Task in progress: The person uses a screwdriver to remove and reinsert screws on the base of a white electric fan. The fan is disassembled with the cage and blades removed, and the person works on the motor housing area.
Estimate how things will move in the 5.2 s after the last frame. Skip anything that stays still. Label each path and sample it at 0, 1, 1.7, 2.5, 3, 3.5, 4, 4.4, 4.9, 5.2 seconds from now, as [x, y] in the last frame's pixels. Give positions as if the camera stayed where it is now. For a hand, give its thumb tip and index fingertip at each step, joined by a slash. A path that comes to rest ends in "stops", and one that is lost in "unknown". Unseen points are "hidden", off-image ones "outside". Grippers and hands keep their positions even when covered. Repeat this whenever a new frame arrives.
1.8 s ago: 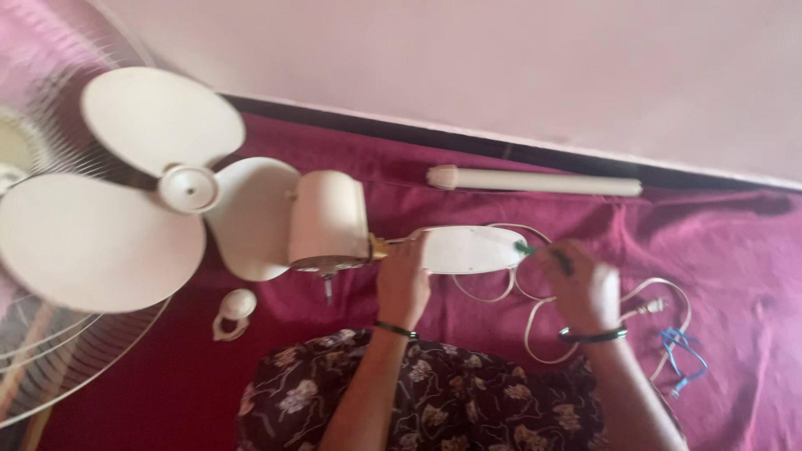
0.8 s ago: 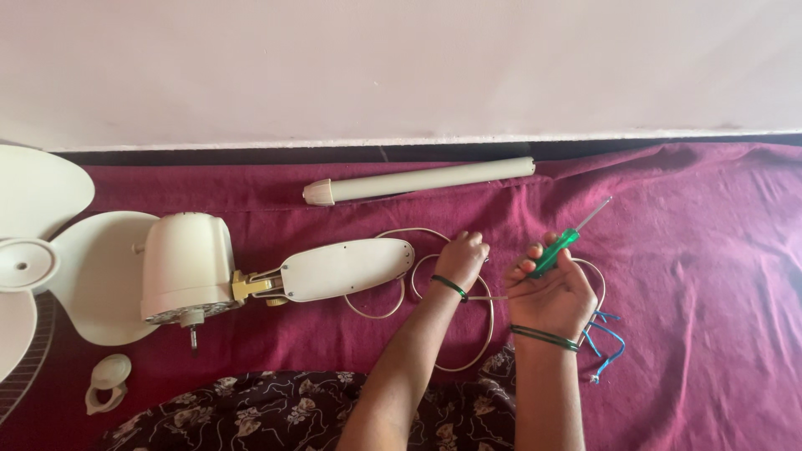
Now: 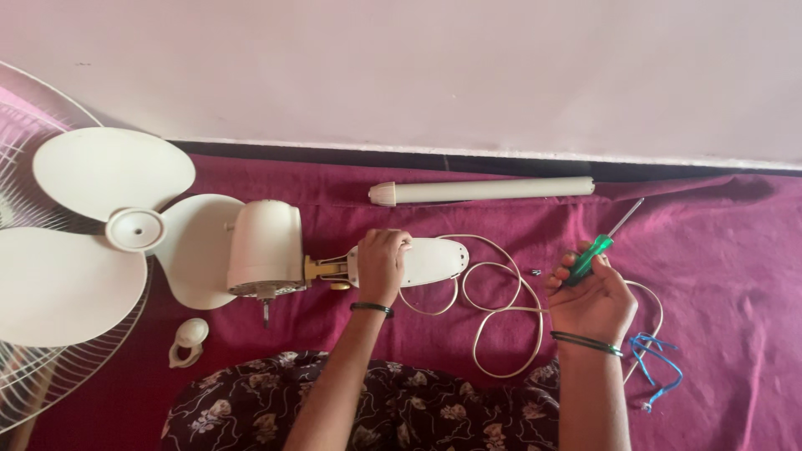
green-handled screwdriver: [599, 247] [577, 246] [570, 245] [442, 255] [423, 250] [422, 248] [409, 244] stops
right hand: [600, 263]/[588, 249] [580, 258]/[566, 247] [571, 260]/[557, 249] [442, 256]/[449, 245] [422, 255]/[427, 243] [416, 245]/[432, 249] [413, 246]/[424, 241] [412, 241]/[426, 238] [416, 238]/[422, 238] [419, 244]/[426, 232]

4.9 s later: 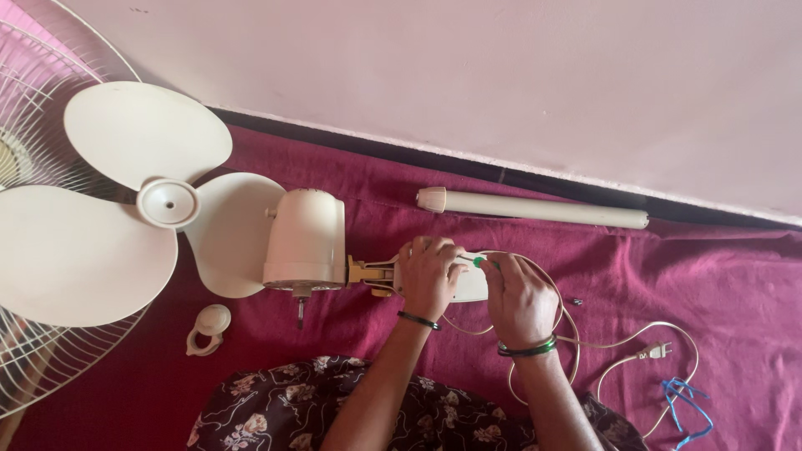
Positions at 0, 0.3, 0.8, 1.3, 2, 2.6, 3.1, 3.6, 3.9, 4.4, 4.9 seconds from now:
right hand: [488, 258]/[492, 258] [488, 264]/[495, 252] [481, 261]/[502, 272] [484, 266]/[489, 257] [483, 265]/[489, 258] [479, 273]/[487, 256] [482, 263]/[501, 273] [490, 264]/[494, 255] [483, 261]/[504, 275] [489, 261]/[499, 262] [487, 260]/[506, 275]

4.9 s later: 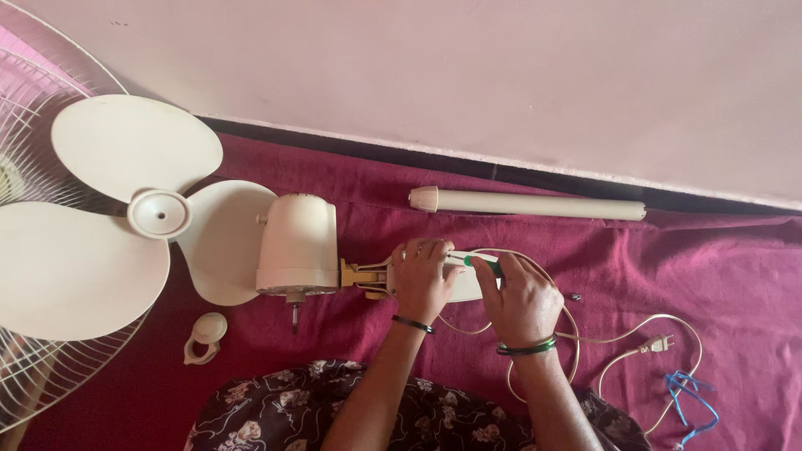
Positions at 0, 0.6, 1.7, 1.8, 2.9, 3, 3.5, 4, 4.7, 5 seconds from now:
green-handled screwdriver: [472, 261] [473, 258] [474, 262] [475, 262] [475, 265] [477, 268] [475, 271] [477, 268] [471, 272] [487, 270]
left hand: [464, 268]/[449, 247] [452, 258]/[449, 253] [452, 258]/[451, 252] [455, 261]/[451, 250] [460, 264]/[455, 251] [453, 259]/[454, 255] [468, 276]/[449, 241] [460, 294]/[450, 256] stops
right hand: [477, 258]/[496, 272] [474, 267]/[481, 251] [477, 267]/[488, 259] [480, 264]/[490, 261] [477, 258]/[498, 278] [474, 263]/[496, 280] [481, 278]/[478, 265] [486, 284]/[478, 261] [478, 288]/[474, 279] [484, 260]/[478, 256]

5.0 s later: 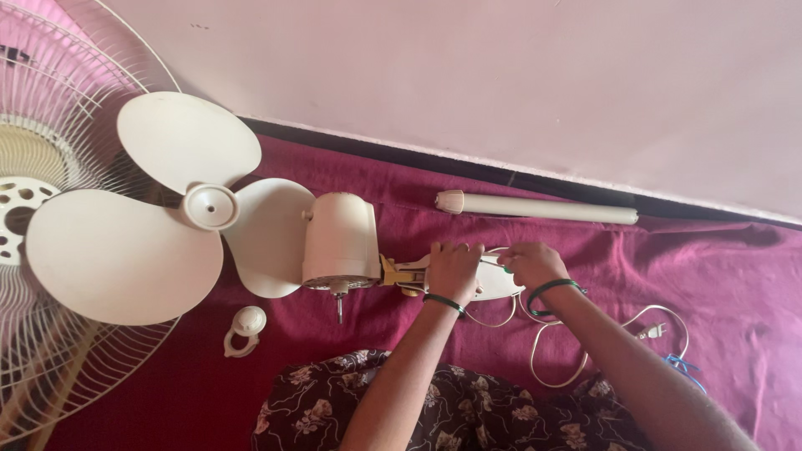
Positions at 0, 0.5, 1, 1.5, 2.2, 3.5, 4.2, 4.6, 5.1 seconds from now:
green-handled screwdriver: [506, 268] [496, 273] [506, 289] [492, 268] [496, 281] [666, 318] [707, 328] [697, 323] [687, 319]
left hand: [481, 286]/[476, 250] [481, 286]/[479, 252] [482, 285]/[479, 251] [480, 287]/[479, 252] [477, 286]/[476, 253] [499, 284]/[504, 252] [571, 285]/[569, 287] [564, 281]/[564, 280] [563, 284]/[563, 284]
right hand: [504, 259]/[497, 256] [502, 289]/[496, 274] [508, 282]/[497, 281] [501, 282]/[500, 275] [494, 282]/[494, 277] [676, 306]/[662, 292] [728, 325]/[711, 305] [718, 320]/[700, 303] [706, 314]/[691, 297]

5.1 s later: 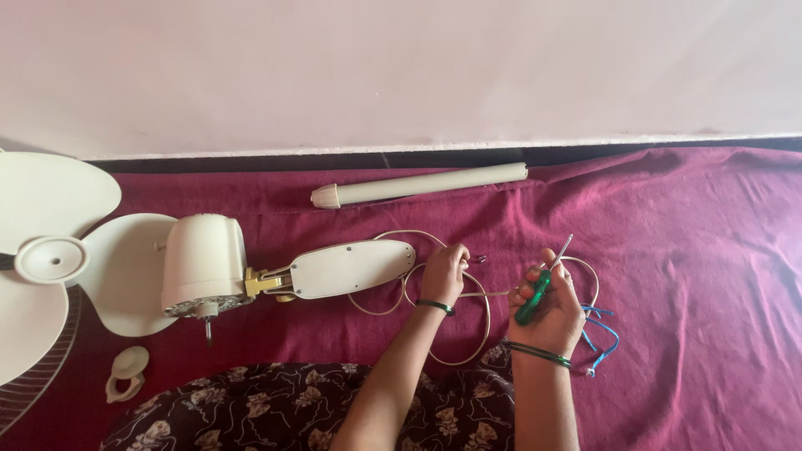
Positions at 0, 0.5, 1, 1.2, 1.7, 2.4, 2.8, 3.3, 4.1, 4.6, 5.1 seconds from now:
green-handled screwdriver: [545, 277] [492, 279] hidden hidden hidden [408, 290] [405, 291] [403, 292] [398, 293] [374, 289] [366, 288]
small metal screw: [467, 261] [398, 304] [352, 288] [350, 289] [352, 287] hidden hidden hidden hidden hidden hidden
left hand: [464, 260]/[464, 260] [390, 296]/[395, 300] [349, 291]/[349, 291] [347, 287]/[350, 285] [350, 292]/[350, 285] [353, 290]/[353, 277] [353, 289]/[352, 270] [357, 290]/[356, 272] [354, 287]/[355, 269] [343, 285]/[341, 264] [341, 291]/[333, 267]
right hand: [560, 268]/[547, 253] [502, 267]/[488, 253] [409, 363]/[398, 338] [399, 344]/[392, 321] [423, 333]/[418, 308] [411, 290]/[400, 279] [407, 289]/[395, 279] [404, 290]/[393, 281] [400, 292]/[389, 282] [365, 296]/[365, 288] [355, 292]/[357, 290]

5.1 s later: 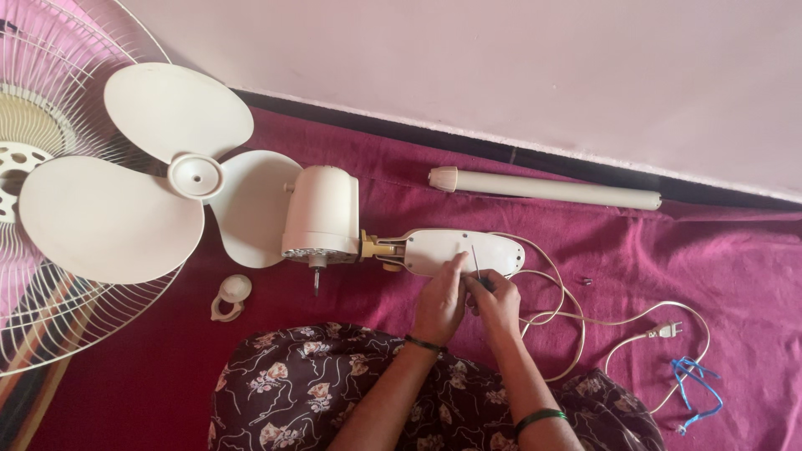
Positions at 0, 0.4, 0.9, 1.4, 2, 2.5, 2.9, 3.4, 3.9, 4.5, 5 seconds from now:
green-handled screwdriver: [480, 279] [480, 278] [483, 277] [476, 277] [480, 276] [481, 278] [483, 277] [488, 278] [495, 306] [491, 300] [491, 300]
left hand: [462, 277]/[462, 252] [459, 283]/[463, 254] [450, 277]/[456, 247] [453, 280]/[457, 251] [455, 282]/[460, 258] [455, 282]/[460, 266] [456, 284]/[463, 275] stops
right hand: [469, 280]/[467, 278] [470, 278]/[469, 282] [472, 279]/[472, 277] [469, 278]/[470, 274] [467, 278]/[473, 275] [468, 283]/[475, 279] [471, 282]/[477, 279] [473, 281]/[488, 272] [497, 309]/[492, 296] [490, 302]/[487, 292] [490, 301]/[489, 294]

